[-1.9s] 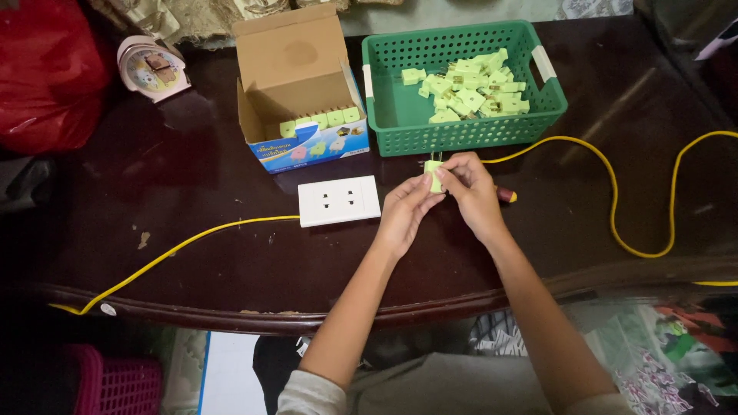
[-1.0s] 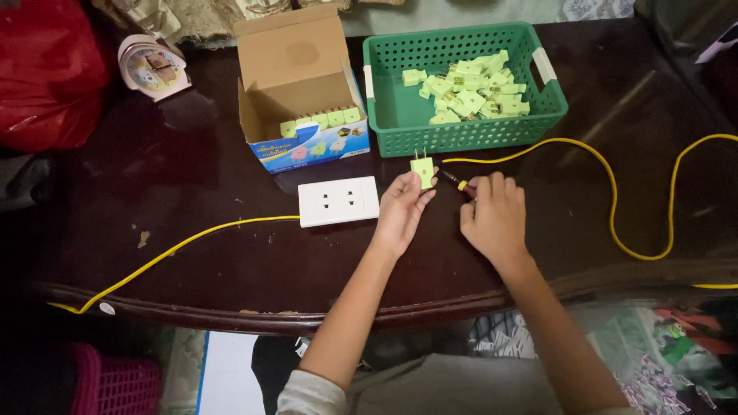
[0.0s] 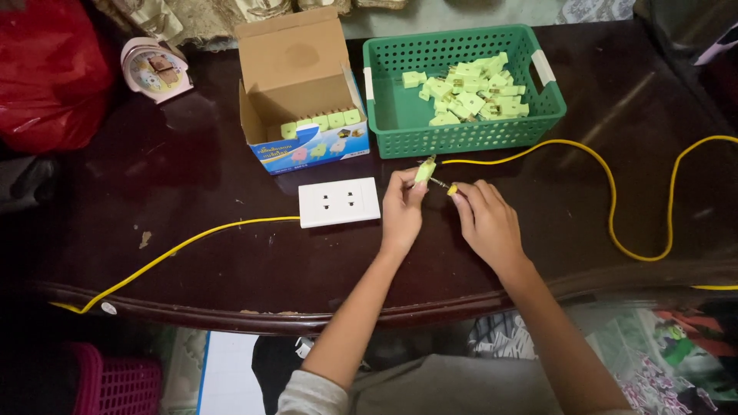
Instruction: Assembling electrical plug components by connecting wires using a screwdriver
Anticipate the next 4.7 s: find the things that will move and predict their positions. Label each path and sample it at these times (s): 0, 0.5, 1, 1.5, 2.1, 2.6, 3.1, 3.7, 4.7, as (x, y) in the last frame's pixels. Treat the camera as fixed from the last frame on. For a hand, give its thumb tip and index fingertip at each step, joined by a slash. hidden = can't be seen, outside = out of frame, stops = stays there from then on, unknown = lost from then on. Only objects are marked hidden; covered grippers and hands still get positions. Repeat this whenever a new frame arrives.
right hand: (454, 196)/(455, 191) (452, 198)/(453, 187) (448, 206)/(459, 189) (447, 199)/(455, 187) (449, 201)/(458, 190) (443, 207)/(457, 185) (454, 194)/(458, 192) (454, 194)/(460, 191) (449, 206)/(466, 194)

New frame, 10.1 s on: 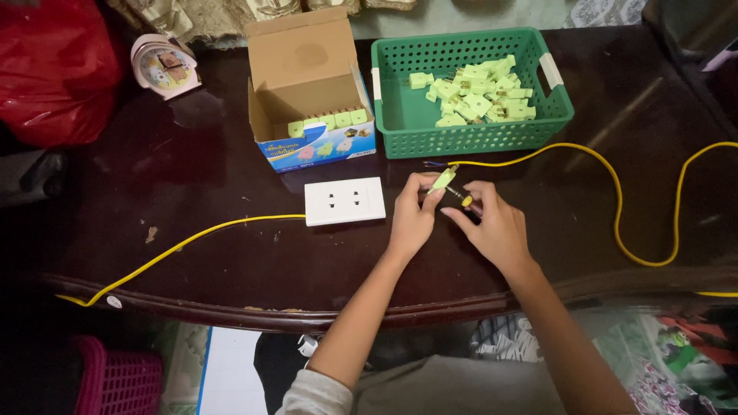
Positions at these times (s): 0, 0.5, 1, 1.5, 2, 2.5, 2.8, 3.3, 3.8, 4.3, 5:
light green electrical plug: (443, 180) (442, 180) (442, 179) (443, 182) (443, 181) (434, 174) (372, 122) hidden hidden hidden hidden
left hand: (443, 186)/(440, 180) (441, 186)/(439, 181) (440, 186)/(439, 180) (441, 186)/(439, 182) (440, 186)/(438, 184) (423, 181)/(426, 166) (370, 132)/(359, 117) (287, 122)/(283, 117) (283, 125)/(280, 118) stops
right hand: (448, 210)/(468, 190) (461, 195)/(467, 198) (454, 206)/(472, 199) (463, 199)/(472, 214) (452, 206)/(466, 201) stops

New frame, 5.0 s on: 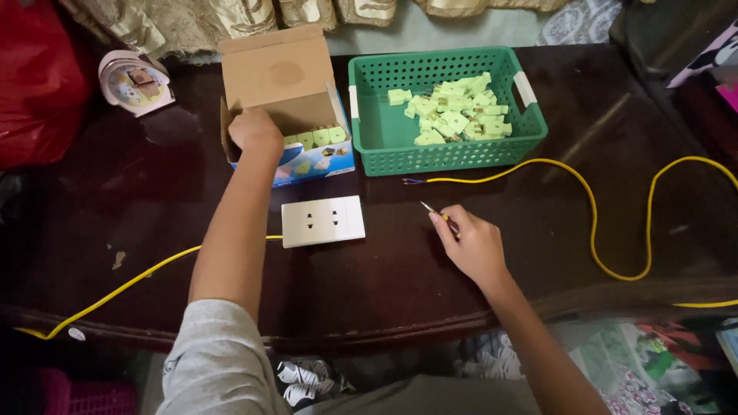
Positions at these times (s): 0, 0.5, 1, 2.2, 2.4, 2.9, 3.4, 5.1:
maroon and yellow screwdriver: (445, 218) (445, 219) (445, 221) (449, 219) (447, 220) (452, 218) (456, 218) (463, 229)
light green electrical plug: hidden hidden hidden hidden hidden (433, 142) (420, 236) (425, 245)
left hand: (260, 139)/(258, 130) (262, 140)/(260, 134) (272, 140)/(265, 137) (420, 152)/(409, 144) (419, 154)/(407, 148) (423, 143)/(426, 129) (405, 242)/(415, 235) unknown
right hand: (435, 219)/(444, 217) (435, 219)/(444, 219) (434, 222)/(443, 221) (439, 220)/(448, 219) (437, 220)/(446, 219) (441, 221)/(453, 215) (442, 218)/(457, 217) (450, 228)/(464, 227)

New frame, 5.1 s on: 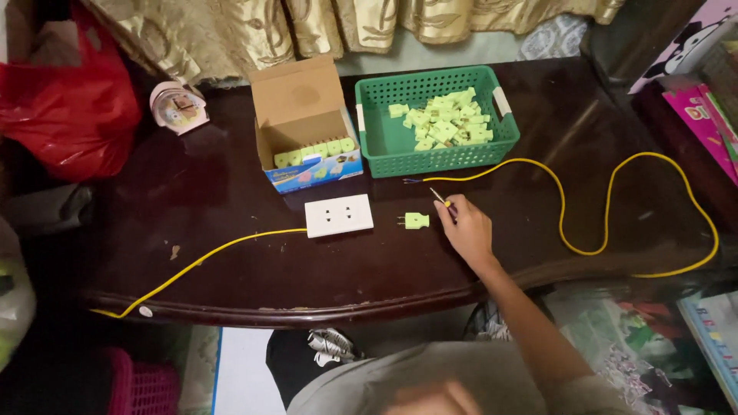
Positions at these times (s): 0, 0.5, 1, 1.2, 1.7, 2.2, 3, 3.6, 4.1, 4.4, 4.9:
maroon and yellow screwdriver: (447, 205) (454, 201) (487, 236) (488, 233) (487, 234) (485, 237) (482, 239) (472, 225) (438, 197) (431, 199) (426, 196)
right hand: (436, 205)/(449, 204) (444, 202)/(453, 202) (480, 234)/(482, 235) (480, 234)/(480, 234) (479, 233)/(482, 233) (477, 235)/(481, 234) (477, 247)/(485, 234) (474, 235)/(476, 214) (448, 185)/(453, 177) (431, 191)/(434, 178) (431, 186)/(433, 172)

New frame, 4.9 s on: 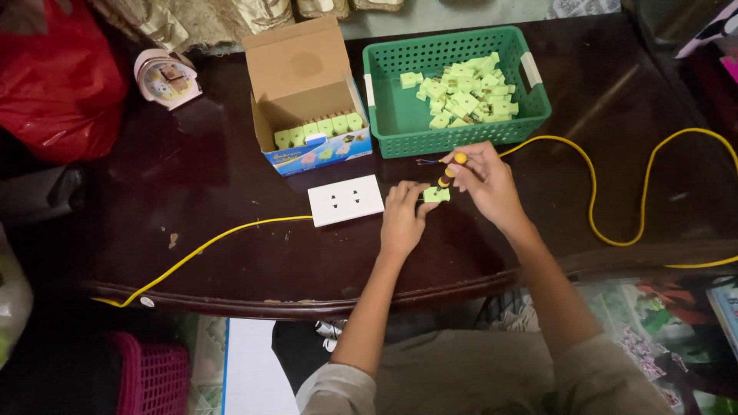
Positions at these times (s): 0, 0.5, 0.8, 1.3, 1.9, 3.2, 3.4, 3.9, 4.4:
right hand: (452, 168)/(455, 152) (447, 166)/(452, 150) (446, 167)/(448, 160) (457, 162)/(449, 148) (461, 158)/(449, 151) (463, 158)/(454, 142) (455, 162)/(454, 151) (463, 154)/(452, 155) (466, 155)/(455, 149)

